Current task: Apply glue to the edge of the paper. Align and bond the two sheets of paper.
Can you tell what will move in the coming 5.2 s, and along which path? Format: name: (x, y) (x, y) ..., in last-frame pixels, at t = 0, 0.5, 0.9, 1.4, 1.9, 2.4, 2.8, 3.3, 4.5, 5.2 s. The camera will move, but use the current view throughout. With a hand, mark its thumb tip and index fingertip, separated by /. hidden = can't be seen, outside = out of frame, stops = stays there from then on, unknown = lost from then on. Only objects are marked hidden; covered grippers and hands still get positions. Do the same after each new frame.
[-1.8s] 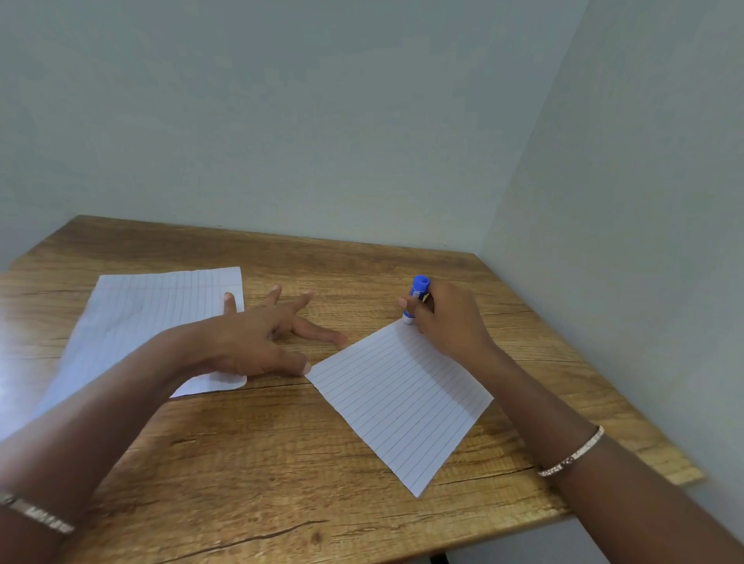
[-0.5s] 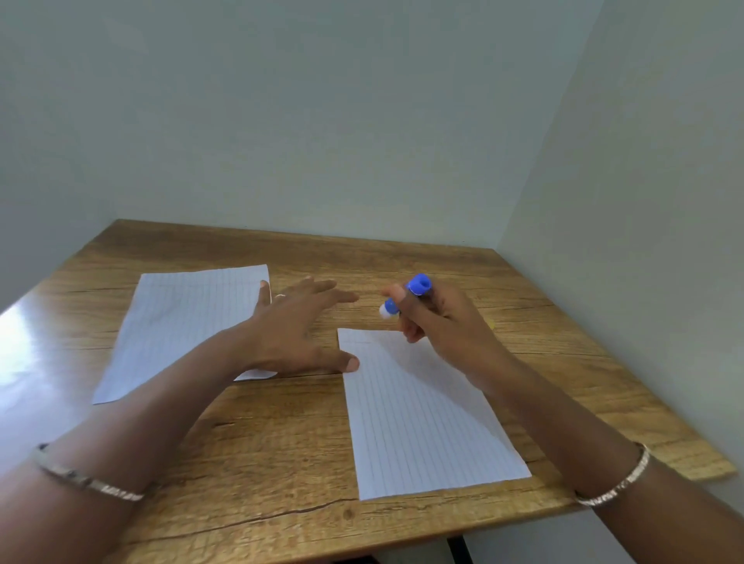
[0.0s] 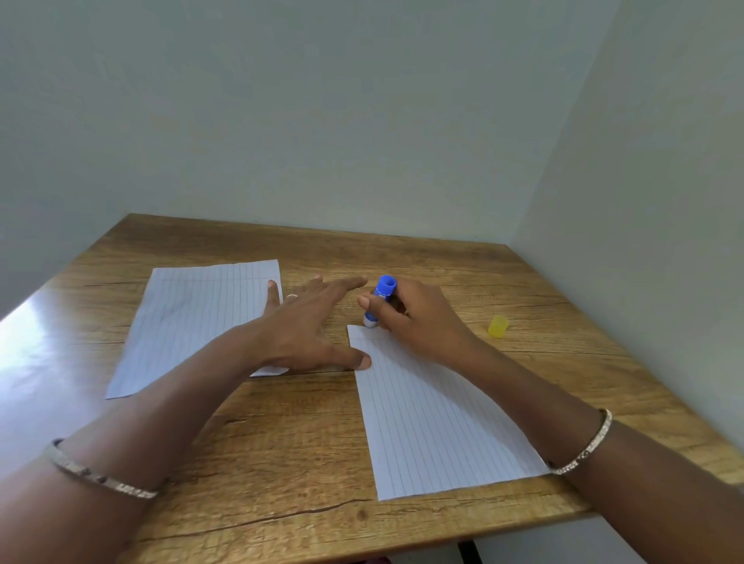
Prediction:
blue glue stick: (379, 300) (400, 305) (433, 311) (475, 312) (563, 317) (539, 333) stops
lined paper sheet: (435, 412) (435, 412) (435, 412) (435, 412) (435, 412) (422, 404) (419, 404) (395, 393) (440, 439) (440, 439)
lined paper sheet: (200, 321) (200, 321) (200, 321) (200, 321) (200, 321) (200, 321) (200, 321) (215, 323) (391, 312) (415, 350)
left hand: (370, 360)/(366, 277) (368, 359)/(374, 304) (368, 360)/(374, 329) (369, 359)/(374, 330) (369, 350)/(372, 347) (360, 337)/(377, 345) (309, 277)/(314, 275) (174, 271)/(155, 285) (308, 250)/(304, 264) (314, 298)/(328, 295)
right hand: (363, 294)/(385, 316) (383, 299)/(403, 317) (416, 305)/(434, 324) (462, 303)/(473, 325) (554, 315)/(543, 305) (519, 337)/(534, 323) (557, 344)/(574, 319) (395, 423)/(384, 355) (431, 271)/(447, 319) (450, 316)/(451, 351)

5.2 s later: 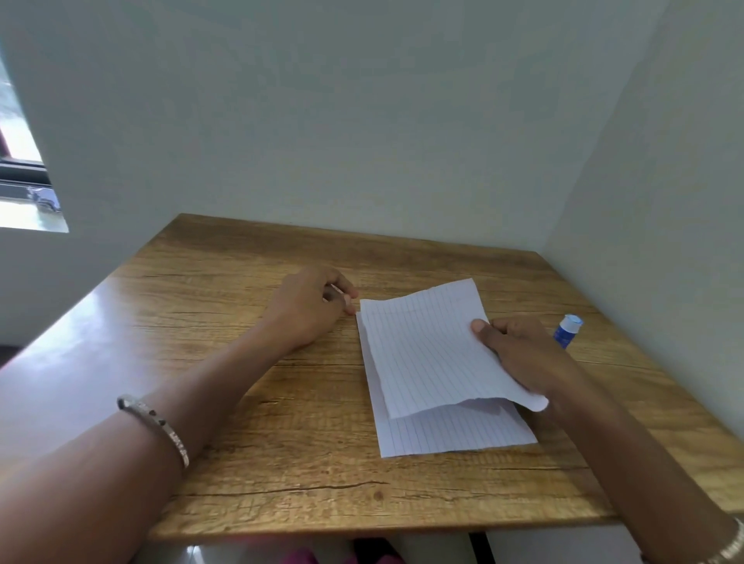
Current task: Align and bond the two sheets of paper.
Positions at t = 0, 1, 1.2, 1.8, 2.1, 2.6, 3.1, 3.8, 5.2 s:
lined paper sheet: (436, 349) (432, 355) (432, 355) (431, 359) (433, 360) (433, 364) (433, 369) (433, 378) (434, 383)
left hand: (342, 296)/(356, 293) (352, 311)/(357, 302) (350, 307)/(358, 305) (364, 314)/(360, 306) (370, 327)/(360, 310) (378, 348)/(358, 313) (387, 371)/(361, 318) (388, 407)/(359, 308) (392, 410)/(393, 329)
right hand: (472, 319)/(472, 353) (466, 322)/(464, 353) (465, 323)/(460, 351) (465, 323)/(460, 351) (466, 323)/(461, 351) (466, 325)/(464, 352) (471, 335)/(476, 329) (489, 414)/(503, 358) (508, 460)/(487, 447)

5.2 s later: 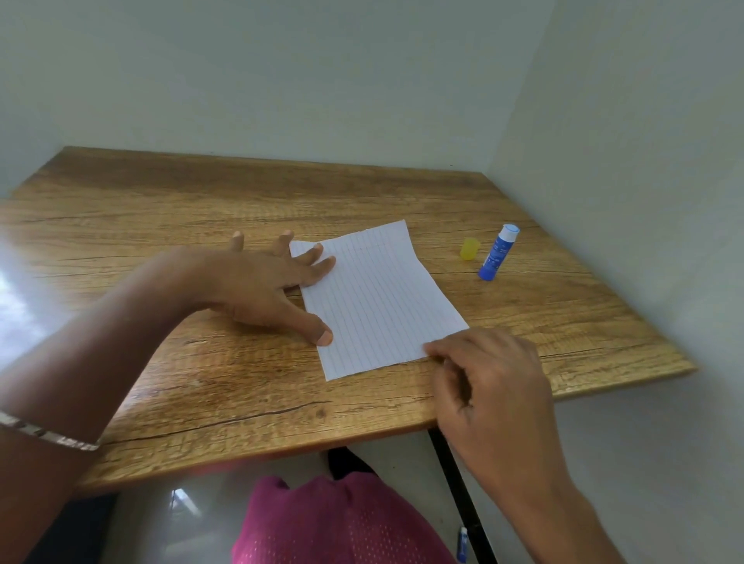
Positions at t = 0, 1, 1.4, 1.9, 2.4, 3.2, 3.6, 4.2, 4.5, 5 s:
lined paper sheet: (371, 300) (372, 297) (370, 309) (372, 305) (370, 305) (390, 302) (374, 302) stops
left hand: (333, 334)/(333, 256) (336, 349)/(333, 250) (344, 317)/(341, 255) (340, 322)/(321, 259) (341, 319)/(321, 261) (383, 276)/(367, 240) (405, 276)/(387, 231) (417, 277)/(393, 227) (411, 268)/(393, 223) (412, 268)/(393, 225)
right hand: (447, 364)/(428, 355) (458, 323)/(452, 352) (340, 254)/(336, 247) (370, 239)/(350, 241) (362, 241)/(347, 240) (405, 246)/(390, 232) (416, 248)/(398, 216) (429, 273)/(404, 251) (453, 302)/(423, 263) (431, 295)/(415, 269)

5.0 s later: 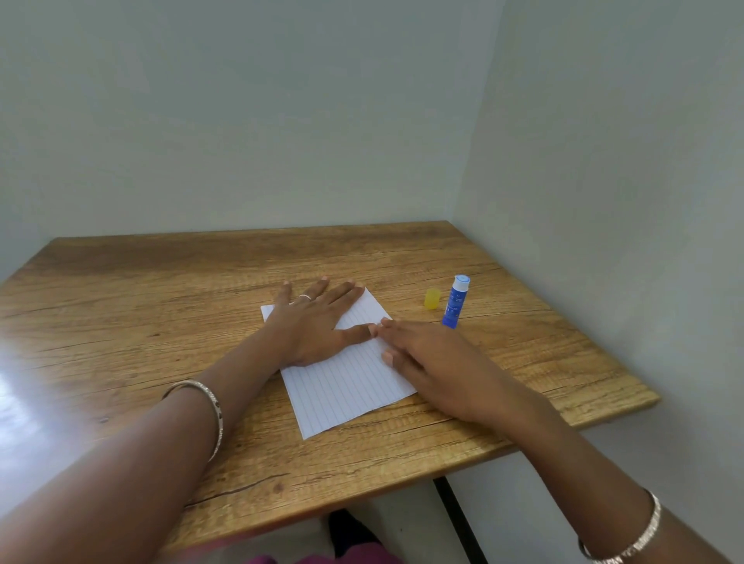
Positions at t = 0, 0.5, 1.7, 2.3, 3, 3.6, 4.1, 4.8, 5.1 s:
lined paper sheet: (339, 361) (339, 359) (345, 354) (324, 316) (326, 325) (330, 331) (333, 334) (338, 329) (338, 314)
left hand: (374, 325)/(359, 282) (372, 327)/(359, 282) (305, 295)/(302, 294) (286, 237)/(282, 247) (297, 245)/(291, 251) (300, 243)/(301, 245) (312, 258)/(313, 258) (321, 269)/(323, 273) (312, 265)/(309, 266)
right hand: (391, 351)/(377, 325) (442, 398)/(419, 383) (408, 340)/(410, 335) (341, 230)/(348, 235) (332, 247)/(336, 246) (315, 251)/(321, 253) (330, 236)/(334, 241) (326, 245)/(337, 250) (337, 234)/(345, 233)

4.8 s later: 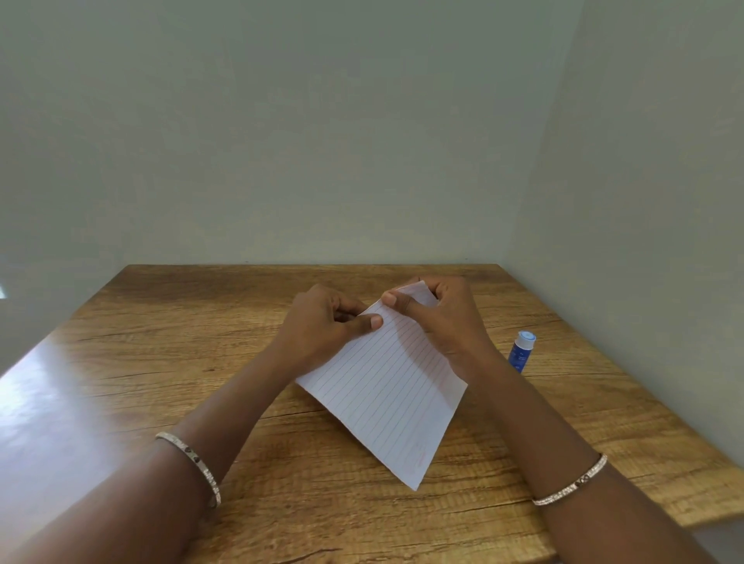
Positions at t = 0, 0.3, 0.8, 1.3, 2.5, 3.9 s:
lined paper sheet: (391, 379) (390, 363) (383, 362) (385, 356) (391, 354) (388, 366)
left hand: (377, 315)/(378, 319) (367, 310)/(364, 310) (363, 304)/(359, 298) (364, 295)/(360, 289) (365, 292)/(367, 292) (361, 289)/(358, 297)
right hand: (384, 291)/(395, 297) (396, 280)/(402, 279) (388, 298)/(391, 299) (388, 298)/(391, 297) (391, 277)/(393, 266) (388, 283)/(388, 281)

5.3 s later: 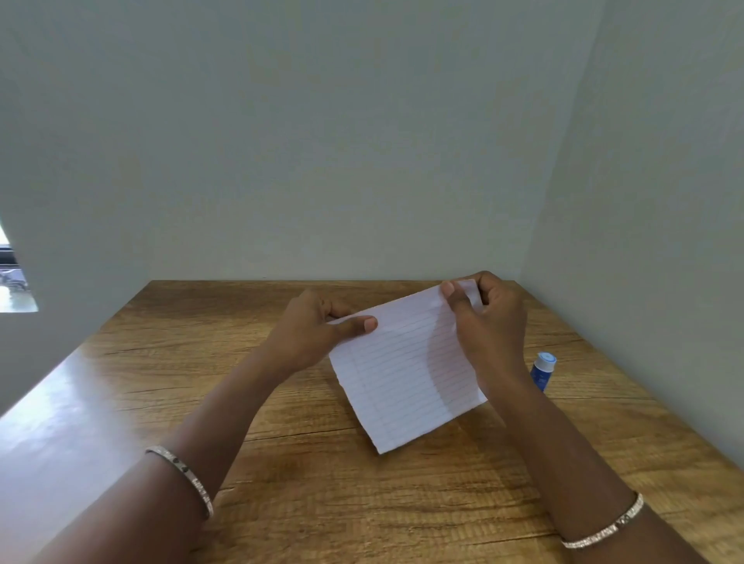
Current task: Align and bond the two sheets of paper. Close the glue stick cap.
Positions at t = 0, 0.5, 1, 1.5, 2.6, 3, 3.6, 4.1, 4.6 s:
blue glue stick: (541, 374) (541, 374) (541, 374) (541, 374) (541, 374) (541, 374) (543, 373) (428, 316) (407, 321)
lined paper sheet: (413, 364) (409, 354) (421, 374) (429, 357) (381, 405) (377, 421) (385, 426) stops
left hand: (375, 320)/(370, 332) (349, 294)/(362, 310) (369, 303)/(376, 308) (369, 323)/(373, 323) (357, 359)/(316, 315) (398, 424)/(362, 363) (421, 383)/(382, 354) (428, 302)/(441, 305) (403, 306)/(413, 307)
right hand: (448, 281)/(456, 301) (459, 291)/(457, 281) (415, 296)/(413, 306) (453, 283)/(447, 290) (440, 372)/(442, 361) (437, 393)/(459, 385) (528, 367)/(541, 363) (429, 311)/(420, 314) (423, 331)/(405, 346)

